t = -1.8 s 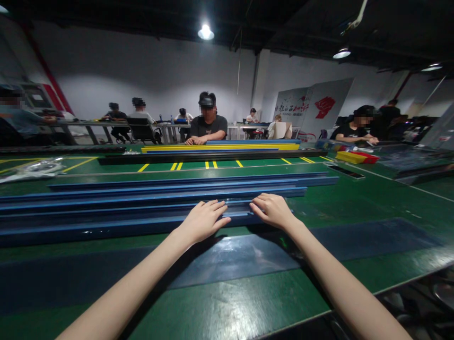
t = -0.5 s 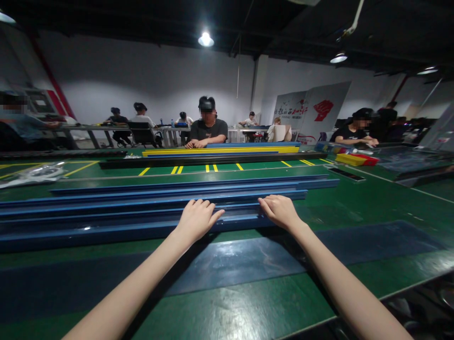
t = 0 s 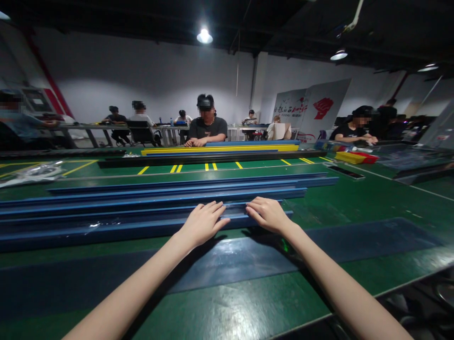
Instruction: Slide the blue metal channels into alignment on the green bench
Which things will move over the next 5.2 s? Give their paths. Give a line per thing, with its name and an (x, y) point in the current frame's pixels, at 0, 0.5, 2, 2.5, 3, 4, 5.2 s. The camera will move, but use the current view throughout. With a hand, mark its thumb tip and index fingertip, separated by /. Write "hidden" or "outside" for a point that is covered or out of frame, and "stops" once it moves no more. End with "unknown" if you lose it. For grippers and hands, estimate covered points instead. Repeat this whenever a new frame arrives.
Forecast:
long blue channel with clear film lining: (145, 227) (144, 226) (146, 227) (147, 227) (148, 226) (154, 225) (159, 223)
left hand: (229, 220)/(227, 208) (222, 209)/(211, 211) (229, 220)/(228, 209) (231, 221)/(225, 210) (252, 224)/(252, 211) (259, 226)/(262, 211) (255, 223)/(257, 211)
right hand: (246, 209)/(248, 213) (258, 198)/(263, 208) (251, 205)/(251, 209) (251, 204)/(254, 211) (282, 185)/(278, 191) (281, 200)/(286, 209) (282, 201)/(286, 206)

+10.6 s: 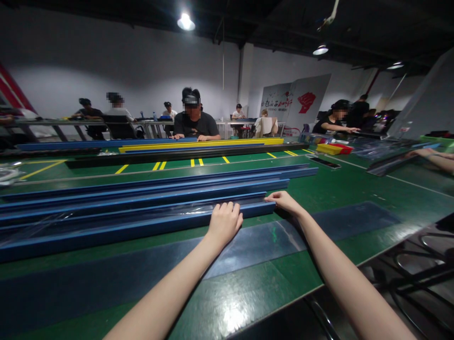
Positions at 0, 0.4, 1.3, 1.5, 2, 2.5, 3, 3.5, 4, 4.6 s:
long blue channel with clear film lining: (138, 225) (138, 224) (137, 225) (137, 226) (136, 226) (136, 226) (136, 225) (131, 226) (129, 226) (118, 229)
left hand: (240, 214)/(237, 211) (240, 214)/(236, 209) (241, 213)/(235, 213) (241, 213)/(235, 212) (240, 214)/(234, 213) (241, 214)/(235, 213) (241, 214)/(235, 210) (241, 214)/(236, 211) (231, 215)/(226, 211) (217, 221)/(206, 216)
right hand: (263, 199)/(268, 204) (264, 199)/(268, 204) (263, 199)/(269, 204) (263, 199)/(269, 204) (266, 200)/(268, 202) (267, 202)/(267, 204) (266, 194)/(270, 201) (259, 195)/(267, 205) (250, 197)/(255, 204) (237, 198)/(243, 207)

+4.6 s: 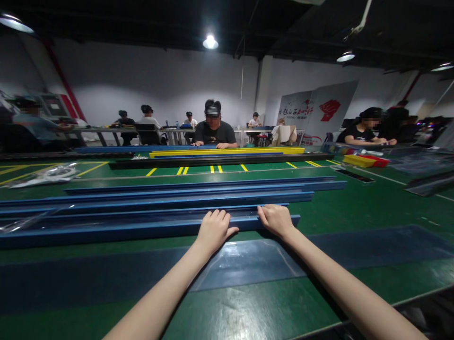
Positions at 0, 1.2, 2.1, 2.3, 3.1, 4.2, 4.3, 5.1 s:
left hand: (238, 229)/(228, 222) (238, 229)/(229, 222) (229, 230)/(225, 224) stops
right hand: (259, 207)/(264, 217) (252, 224)/(255, 219) (253, 223)/(258, 223) (253, 222)/(258, 222) (253, 223)/(257, 222) (244, 224)/(248, 224) (245, 223)/(249, 224) (266, 220)/(271, 223)

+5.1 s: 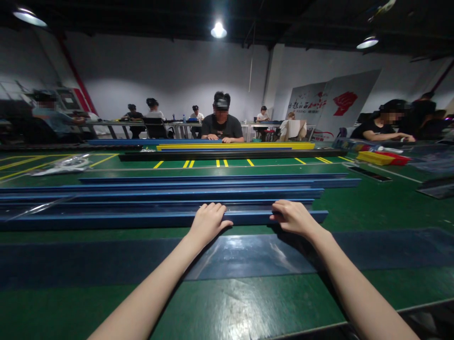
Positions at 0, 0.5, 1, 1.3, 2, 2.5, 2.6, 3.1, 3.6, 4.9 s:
right hand: (272, 215)/(277, 218) (256, 218)/(262, 215) (256, 216)/(261, 216) (268, 214)/(274, 217) (265, 217)/(269, 218) (265, 218)/(263, 214) (264, 218)/(263, 214) (265, 218)/(264, 215) (266, 217)/(265, 218) (258, 215)/(261, 218)

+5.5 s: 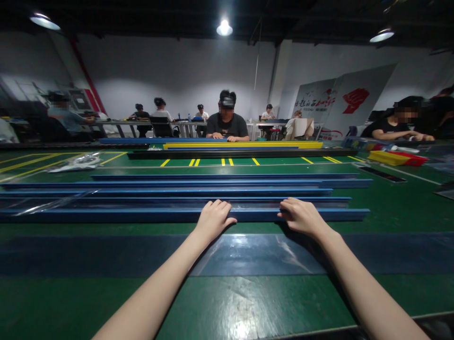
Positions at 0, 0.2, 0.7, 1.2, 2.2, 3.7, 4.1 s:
right hand: (281, 213)/(285, 216) (272, 216)/(274, 214) (260, 212)/(265, 215) (270, 213)/(275, 216) (269, 215)/(268, 215) (269, 215)/(266, 213) (269, 214)/(265, 211)

